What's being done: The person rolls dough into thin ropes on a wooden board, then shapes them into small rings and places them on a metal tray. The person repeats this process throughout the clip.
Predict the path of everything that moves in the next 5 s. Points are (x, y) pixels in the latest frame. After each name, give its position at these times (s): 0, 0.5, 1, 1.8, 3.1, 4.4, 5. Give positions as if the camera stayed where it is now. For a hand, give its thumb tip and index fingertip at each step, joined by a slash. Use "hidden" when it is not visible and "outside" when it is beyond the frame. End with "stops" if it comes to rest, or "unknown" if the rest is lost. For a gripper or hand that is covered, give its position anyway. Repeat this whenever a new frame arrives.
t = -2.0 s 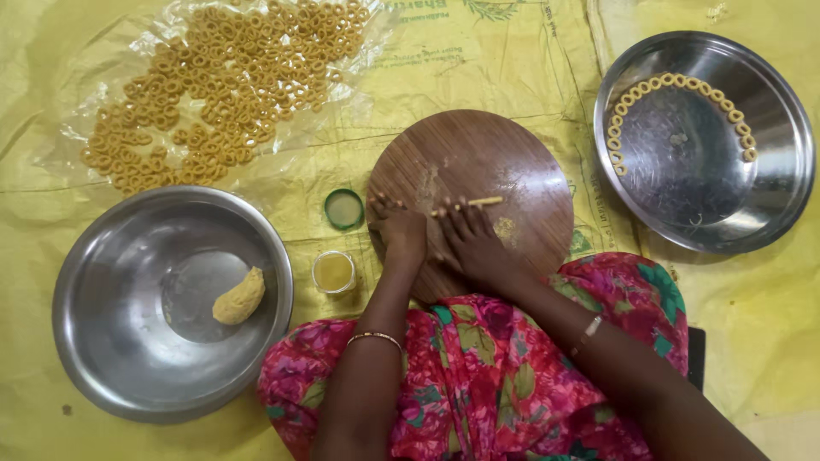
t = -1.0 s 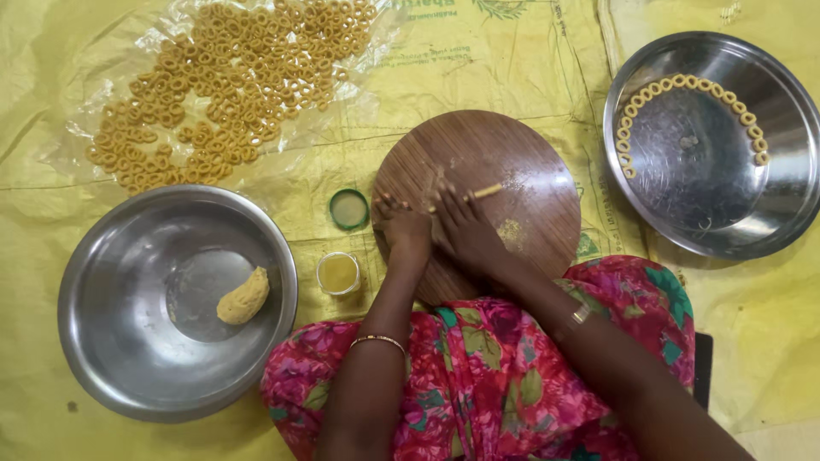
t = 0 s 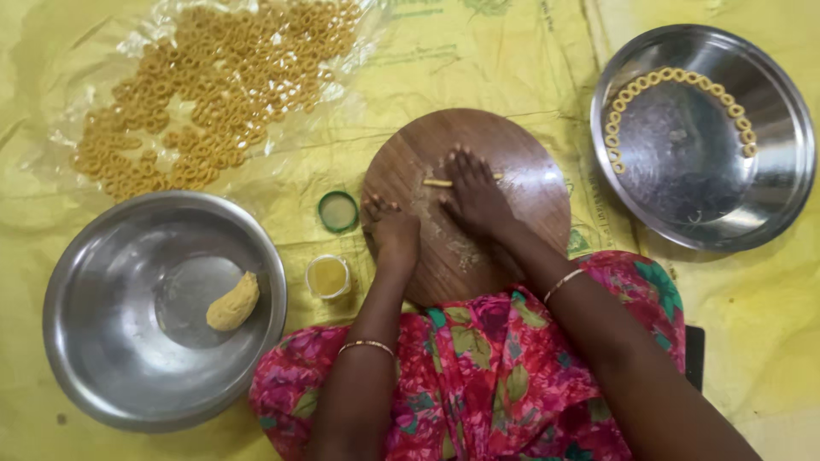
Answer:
thin yellow dough rope: (463, 182) (469, 183) (479, 191) (484, 182) (486, 174) (474, 168) (470, 167)
right hand: (441, 200)/(452, 157) (455, 196)/(467, 155) (474, 217)/(487, 175) (483, 202)/(500, 161) (481, 187)/(497, 147) (441, 191)/(458, 147) (428, 197)/(440, 152)

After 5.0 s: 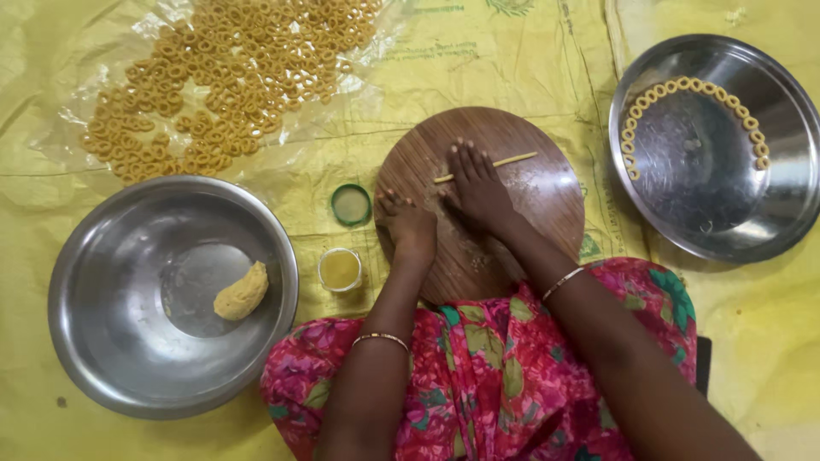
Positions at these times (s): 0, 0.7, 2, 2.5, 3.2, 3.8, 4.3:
thin yellow dough rope: (486, 166) (479, 171) (474, 189) (469, 191) (467, 173) (475, 180) (480, 183)
left hand: (416, 220)/(407, 198) (416, 219)/(406, 197) (404, 208)/(390, 191) (407, 211)/(389, 190) (405, 219)/(389, 201) stops
right hand: (441, 195)/(456, 150) (431, 209)/(438, 166) (418, 238)/(413, 200) (417, 237)/(411, 200) (413, 203)/(417, 165) (428, 214)/(434, 175) (442, 216)/(445, 179)

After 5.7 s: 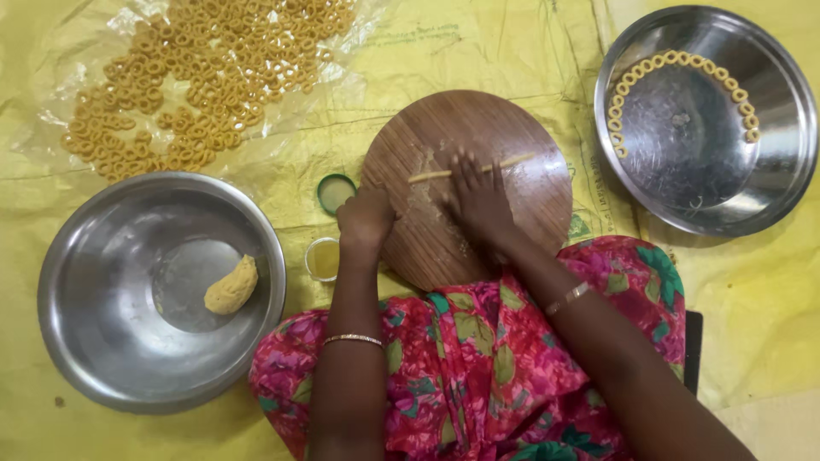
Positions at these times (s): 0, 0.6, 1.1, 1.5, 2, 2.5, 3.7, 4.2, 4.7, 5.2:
thin yellow dough rope: (471, 169) (473, 186) (473, 187) (476, 181) (482, 185) (482, 177) (437, 190) (435, 185) (439, 190) (447, 189)
left hand: (399, 215)/(381, 199) (402, 217)/(384, 197) (402, 221)/(385, 200) (400, 222)/(383, 202) (398, 223)/(381, 202) (408, 196)/(404, 163) (376, 193)/(377, 188) (378, 181)/(373, 163) (382, 188)/(376, 172) (397, 193)/(393, 178)
right hand: (446, 198)/(456, 158) (455, 229)/(464, 185) (465, 228)/(472, 187) (472, 216)/(483, 176) (478, 221)/(492, 181) (487, 207)/(501, 169) (486, 184)/(484, 174) (451, 212)/(456, 175) (459, 221)/(465, 182) (464, 225)/(474, 183)

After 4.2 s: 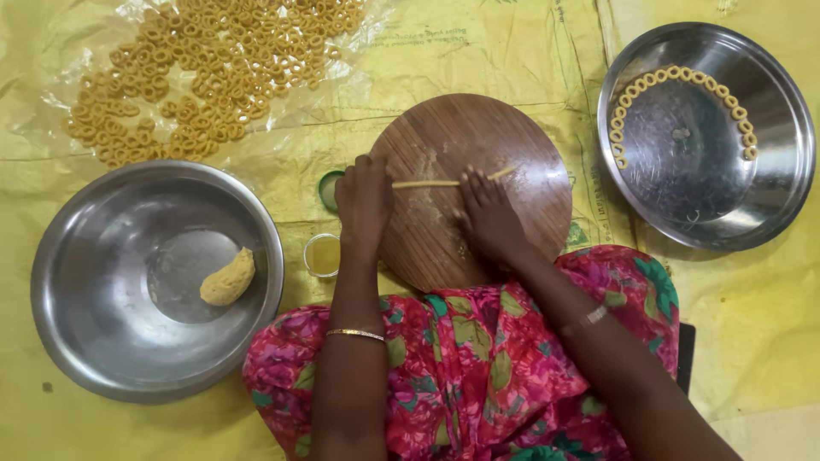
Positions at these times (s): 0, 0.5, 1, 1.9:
thin yellow dough rope: (446, 183) (449, 188) (457, 188) (464, 175)
left hand: (389, 176)/(385, 157) (393, 183)/(387, 166) (407, 189)/(404, 173) (411, 193)/(407, 177)
right hand: (459, 212)/(467, 175) (466, 221)/(475, 182) (472, 225)/(484, 184) (488, 216)/(504, 175)

